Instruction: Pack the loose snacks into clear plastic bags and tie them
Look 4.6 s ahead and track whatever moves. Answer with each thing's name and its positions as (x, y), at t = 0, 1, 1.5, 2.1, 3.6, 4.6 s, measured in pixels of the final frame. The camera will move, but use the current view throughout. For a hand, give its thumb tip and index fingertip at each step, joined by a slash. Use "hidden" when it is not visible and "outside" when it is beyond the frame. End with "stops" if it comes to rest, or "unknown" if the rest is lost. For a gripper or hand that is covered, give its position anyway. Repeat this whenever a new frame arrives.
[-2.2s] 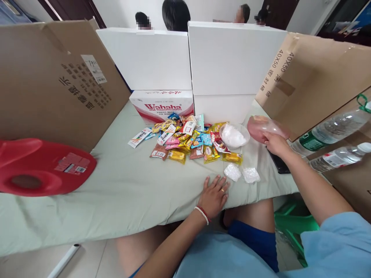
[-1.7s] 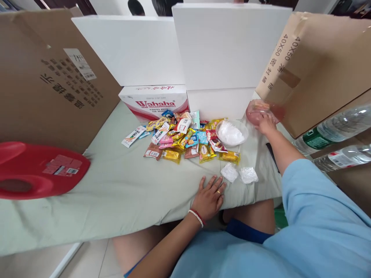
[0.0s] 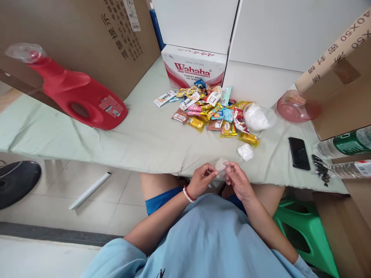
clear plastic bag: (221, 168) (229, 183) (232, 184) (225, 174) (222, 182) (221, 172)
left hand: (219, 171)/(214, 173) (223, 177)/(220, 173) (220, 174)/(215, 177) (215, 167)/(209, 170) (217, 172)/(212, 173) (205, 160)/(199, 166)
right hand: (226, 169)/(225, 167) (237, 178)/(238, 180) (243, 178)/(245, 180) (243, 177)/(243, 177) (234, 180)/(237, 170) (251, 166)/(252, 165)

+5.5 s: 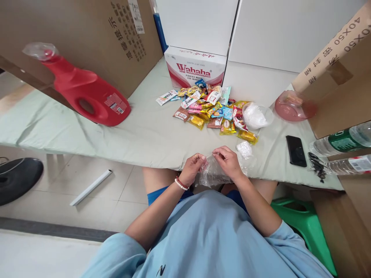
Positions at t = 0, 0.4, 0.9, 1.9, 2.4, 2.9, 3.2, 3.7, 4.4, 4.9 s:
clear plastic bag: (216, 170) (209, 166) (210, 166) (208, 168) (207, 164) (206, 155) (202, 164) (207, 163) (206, 153) (210, 151)
left hand: (205, 155)/(205, 162) (205, 157)/(204, 158) (204, 156)/(203, 161) (205, 157)/(204, 163) (196, 151)/(195, 156) (179, 146)/(177, 152) (178, 161)/(175, 156) (192, 151)/(191, 155) (188, 143)/(187, 138) (196, 151)/(197, 140)
right hand: (214, 155)/(211, 154) (211, 155)/(207, 156) (212, 155)/(208, 155) (211, 160)/(208, 161) (212, 163)/(210, 161) (224, 156)/(225, 157) (226, 161)/(227, 163) (228, 158)/(229, 160) (220, 141)/(222, 140) (224, 147)/(227, 148)

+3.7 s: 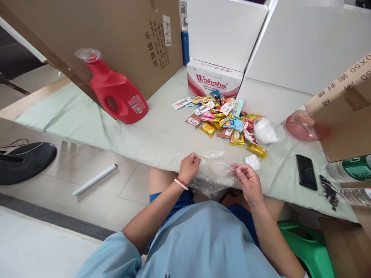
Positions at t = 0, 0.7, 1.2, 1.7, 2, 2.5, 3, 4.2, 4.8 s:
clear plastic bag: (214, 172) (214, 162) (218, 160) (213, 157) (211, 159) (211, 159) (209, 166) stops
yellow-orange snack bar: hidden hidden hidden hidden hidden (220, 110) (204, 150) (193, 159) (193, 159)
yellow-orange snack bar: hidden hidden hidden hidden hidden hidden hidden (206, 148) (196, 153)
left hand: (201, 158)/(200, 162) (198, 150)/(197, 144) (204, 158)/(206, 148) (199, 166)/(200, 151) (199, 166)/(200, 151) (199, 166)/(200, 151) (199, 166)/(198, 148) stops
right hand: (237, 170)/(237, 172) (229, 152)/(230, 150) (232, 158)/(234, 159) (239, 139)/(239, 140) (218, 127)/(215, 112) (230, 113)/(232, 112) (223, 151)/(229, 145) (214, 157)/(219, 157) (210, 164)/(205, 155)

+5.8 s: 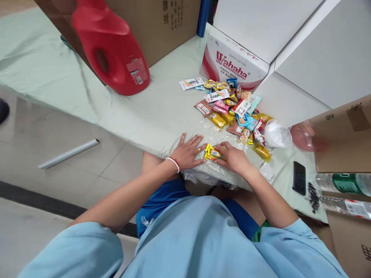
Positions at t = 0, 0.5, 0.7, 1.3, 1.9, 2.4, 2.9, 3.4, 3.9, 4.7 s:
clear plastic bag: (214, 164) (216, 164) (217, 162) (217, 156) (218, 146) (219, 147) (220, 150) (217, 151) (217, 151) (222, 153)
yellow-orange snack bar: (212, 157) (212, 153) (217, 154) (218, 155) (218, 155) (222, 159) (215, 154) (209, 153) (212, 154) (217, 155)
yellow-orange snack bar: (212, 151) (211, 147) (217, 148) (219, 148) (219, 148) (224, 152) (216, 149) (211, 148) (213, 148) (218, 149)
yellow-orange snack bar: (215, 152) (212, 150) (216, 150) (219, 152) (219, 152) (223, 155) (215, 151) (211, 150) (213, 151) (218, 152)
left hand: (206, 161)/(208, 145) (205, 161)/(208, 143) (204, 158)/(207, 141) (189, 162)/(192, 162) (181, 128)/(179, 120) (218, 153)/(222, 151) (211, 150)/(212, 151) (213, 129)/(208, 129) (194, 149)/(191, 143) (215, 159)/(221, 151)
right hand: (217, 160)/(215, 148) (216, 156)/(212, 148) (219, 158)/(218, 146) (234, 178)/(228, 176) (240, 151)/(238, 149) (223, 136)/(223, 134) (220, 156)/(211, 147) (219, 158)/(207, 148) (214, 164)/(211, 151) (233, 155)/(232, 152)

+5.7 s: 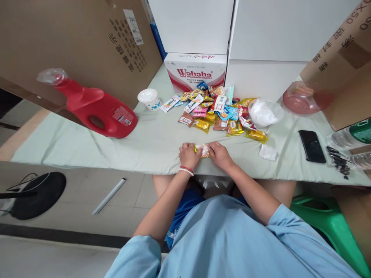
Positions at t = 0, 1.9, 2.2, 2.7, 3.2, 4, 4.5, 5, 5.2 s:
clear plastic bag: (203, 151) hidden (293, 100) stops
white paper cup with blue print: (150, 99) (150, 99) (150, 99) (147, 97) (197, 143) (205, 151) (206, 152) (213, 154) (214, 153)
large wad of white plastic bags: (148, 96) (148, 96) (148, 96) (146, 94) (196, 142) (212, 133) (226, 127) (238, 97) (238, 97)
small folded white plastic bag: hidden hidden hidden hidden hidden hidden (194, 158) (194, 158) (217, 126)
left hand: (201, 148)/(196, 145) (211, 156)/(208, 152) (211, 155)/(208, 151) (158, 98)/(157, 102) (189, 154)/(194, 154) (201, 169)/(206, 161) (201, 167)/(207, 166) (209, 168)/(214, 170) (212, 165)/(215, 169)

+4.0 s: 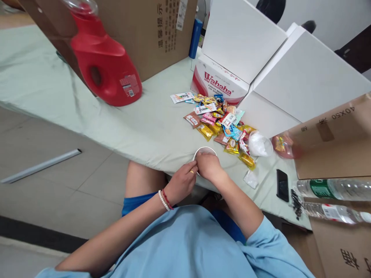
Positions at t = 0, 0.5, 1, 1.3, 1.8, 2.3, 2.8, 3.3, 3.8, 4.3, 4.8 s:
clear plastic bag: (251, 179) (251, 179) (251, 179) (251, 179) (251, 179) (251, 179) (251, 179) (251, 179) (214, 183) (218, 177) (225, 175)
white paper cup with blue print: (205, 158) (205, 159) (212, 164) (212, 163) (217, 165) (238, 178) (322, 126) hidden hidden hidden hidden
large wad of white plastic bags: (221, 146) (236, 145) (249, 124) stops
small folded white plastic bag: hidden (207, 164) (207, 164) (234, 143) (266, 118) (253, 117) stops
left hand: (195, 175)/(203, 168) (197, 173)/(202, 174) (205, 176)/(207, 180) (208, 175)/(208, 179) (209, 175)/(210, 179) (211, 181)/(216, 174) (200, 185)/(199, 179) (202, 179)/(200, 184) (226, 182)/(222, 172) (214, 171)/(208, 173) (218, 181)/(218, 183)
right hand: (200, 161)/(199, 157) (237, 152)/(239, 144) (229, 146)/(226, 139) (204, 166)/(203, 167) (265, 123)/(268, 116) (250, 193)/(243, 192) (324, 129)/(330, 129) (266, 185)/(265, 184) (228, 183)/(226, 187) (237, 180)/(236, 183) (240, 178)/(240, 180)

